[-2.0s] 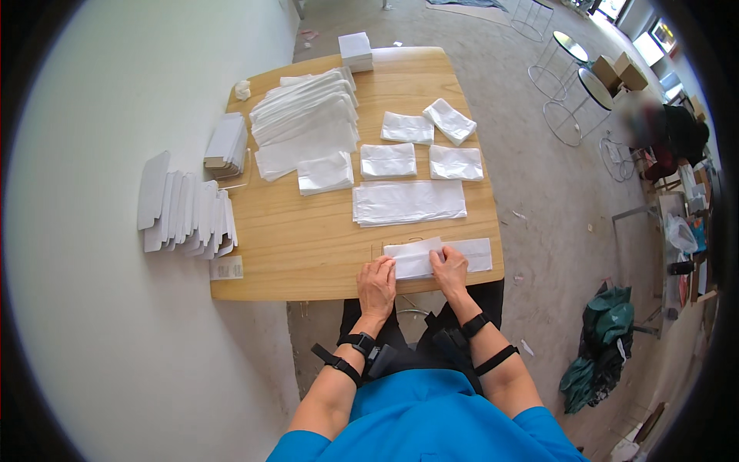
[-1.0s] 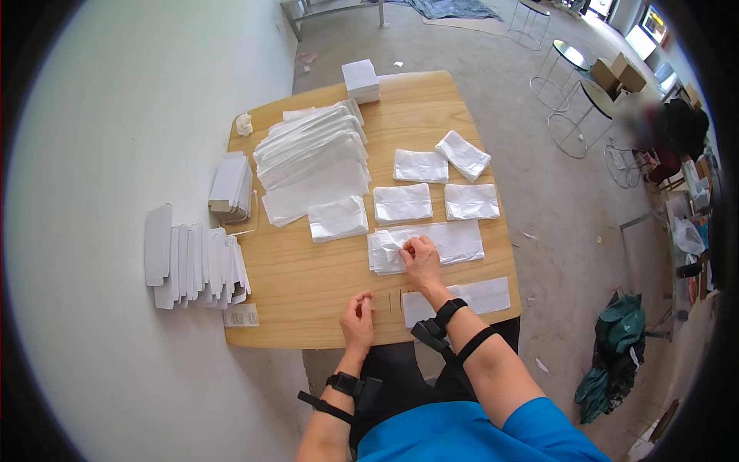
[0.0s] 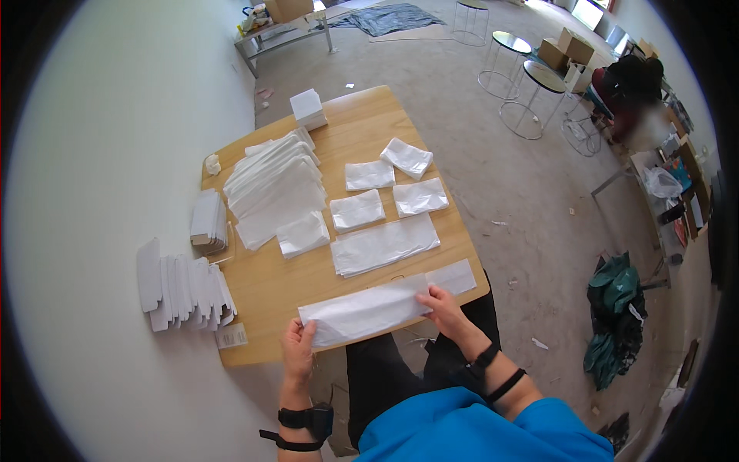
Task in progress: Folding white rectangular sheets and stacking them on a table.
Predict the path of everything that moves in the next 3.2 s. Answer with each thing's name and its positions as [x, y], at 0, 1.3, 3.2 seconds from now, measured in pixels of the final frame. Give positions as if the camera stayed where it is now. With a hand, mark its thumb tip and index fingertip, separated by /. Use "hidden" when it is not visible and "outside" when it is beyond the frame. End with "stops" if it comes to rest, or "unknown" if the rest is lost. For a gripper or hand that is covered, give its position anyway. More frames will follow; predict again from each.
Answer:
left hand: [311, 322]/[314, 318] [332, 310]/[331, 312] [409, 300]/[406, 299]
right hand: [420, 292]/[414, 287] [426, 286]/[433, 286] [428, 301]/[432, 292]

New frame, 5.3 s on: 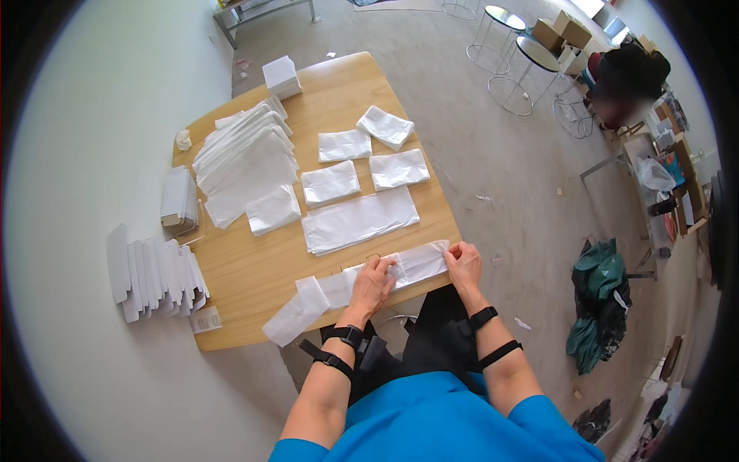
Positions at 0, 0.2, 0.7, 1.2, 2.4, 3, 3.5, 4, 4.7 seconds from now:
white rectangular sheet: [418, 262] [420, 262] [404, 266] [407, 266] [416, 262] [420, 262] [387, 266] [375, 277] [376, 277]
white rectangular sheet: [329, 293] [328, 294] [314, 300] [313, 297] stops
left hand: [392, 278]/[393, 262] [392, 279]/[396, 261] [360, 316]/[335, 285] [359, 318]/[333, 287] [393, 272]/[394, 268] [399, 277]/[399, 261] [369, 267]/[359, 254] [359, 278]/[342, 265] [356, 278]/[345, 264]
right hand: [447, 254]/[454, 254] [448, 253]/[454, 253] [446, 249]/[454, 245] [445, 250]/[453, 245] [445, 252]/[452, 247] [446, 254]/[451, 247] [379, 280]/[382, 265] [403, 264]/[409, 264] [401, 264]/[408, 265]

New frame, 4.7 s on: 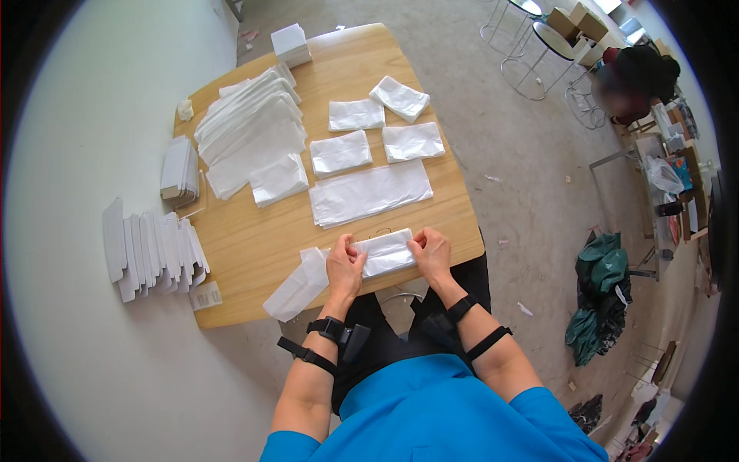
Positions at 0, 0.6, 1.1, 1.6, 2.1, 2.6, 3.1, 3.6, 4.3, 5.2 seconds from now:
white rectangular sheet: [315, 273] [315, 273] [315, 273] [315, 273] [322, 267] [355, 261] [396, 251] [399, 247] stops
left hand: [364, 253]/[352, 238] [380, 250]/[380, 247] [389, 244]/[390, 237] [358, 261]/[349, 246] [297, 307]/[286, 304] [348, 304]/[331, 287] [370, 292]/[351, 258] [368, 295]/[351, 264] [369, 295]/[355, 264] [362, 289]/[350, 266]
right hand: [410, 240]/[417, 241] [405, 245]/[406, 246] [417, 247]/[414, 246] [419, 234]/[416, 231] [389, 289]/[388, 286] [385, 255]/[383, 261] [444, 230]/[442, 228] [446, 222]/[444, 225] [450, 222]/[457, 226] [375, 254]/[371, 245]

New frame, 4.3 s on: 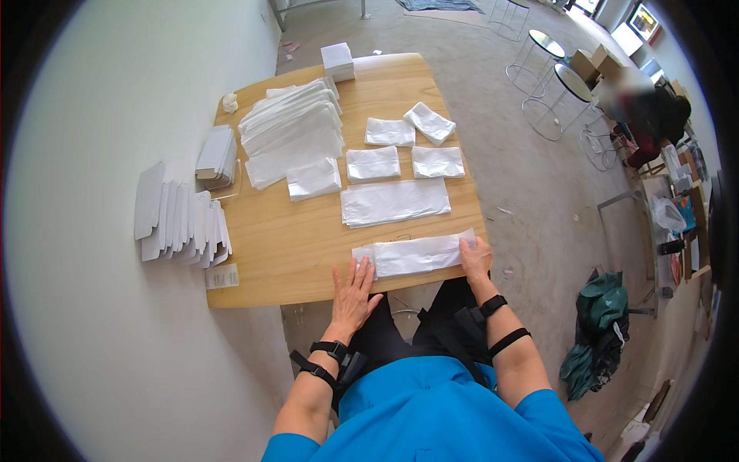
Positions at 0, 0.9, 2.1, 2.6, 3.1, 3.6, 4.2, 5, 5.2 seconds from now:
white rectangular sheet: [416, 254] [419, 254] [416, 252] [423, 253] [416, 254] [418, 254] [424, 254] [443, 247] [443, 247]
left hand: [381, 296]/[372, 265] [375, 290]/[368, 266] [351, 270]/[350, 270] [381, 273]/[375, 270] [370, 275]/[373, 257] [368, 274]/[378, 258] [368, 279]/[379, 261] [367, 278]/[376, 261] [352, 266]/[354, 255]
right hand: [463, 239]/[468, 243] [392, 259]/[389, 250] [390, 257]/[389, 250] [394, 249]/[392, 257] [415, 248]/[422, 254] [419, 247]/[424, 252] [433, 245]/[438, 244] [373, 213]/[378, 210] [373, 212]/[380, 207]

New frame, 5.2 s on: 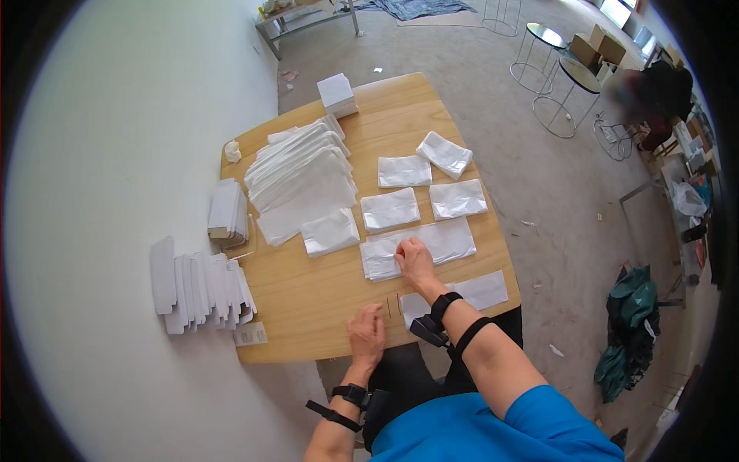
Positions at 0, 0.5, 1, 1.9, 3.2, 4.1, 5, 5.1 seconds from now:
white rectangular sheet: [420, 245] [418, 246] [409, 248] [400, 331] [401, 306] stops
left hand: [378, 317]/[379, 306] [363, 258]/[361, 260] [373, 259]/[376, 261] [346, 341]/[350, 338] [349, 311]/[341, 312] [442, 311]/[440, 306] [438, 304]/[433, 305] [437, 303]/[432, 304]
right hand: [393, 256]/[400, 251] [395, 255]/[400, 252] [431, 258]/[404, 269] [457, 315]/[458, 312] [452, 291]/[457, 292] [449, 308]/[454, 302] stops

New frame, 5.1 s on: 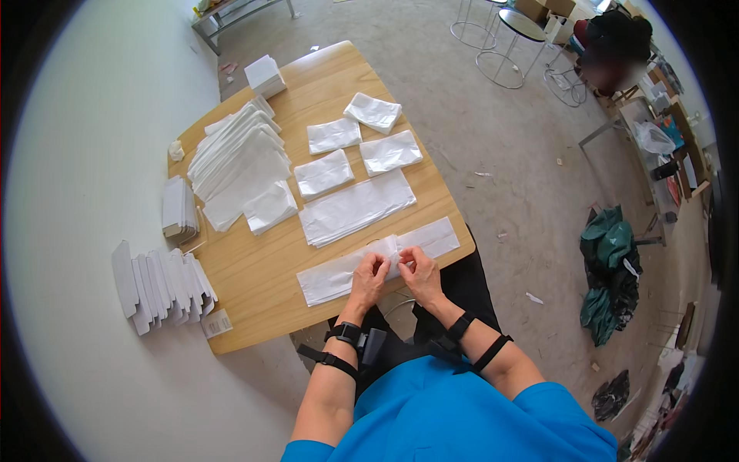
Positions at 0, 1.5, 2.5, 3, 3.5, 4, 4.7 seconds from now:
white rectangular sheet: [431, 239] [409, 248] [387, 256] [370, 266] [372, 262] [366, 268] [366, 268]
white rectangular sheet: [349, 271] [317, 287] [308, 291] [308, 291] [308, 291] [313, 288] [338, 278]
left hand: [389, 261]/[385, 264] [266, 318]/[267, 314] [389, 262]/[374, 241] [360, 263]/[343, 252] [358, 265]/[341, 249] [271, 318]/[257, 326] [363, 299]/[354, 295]
right hand: [402, 263]/[405, 255] [412, 245]/[417, 231] [408, 251]/[413, 239] [401, 249]/[406, 250] [403, 247]/[410, 249] [418, 236]/[424, 241] [360, 279]/[363, 273]

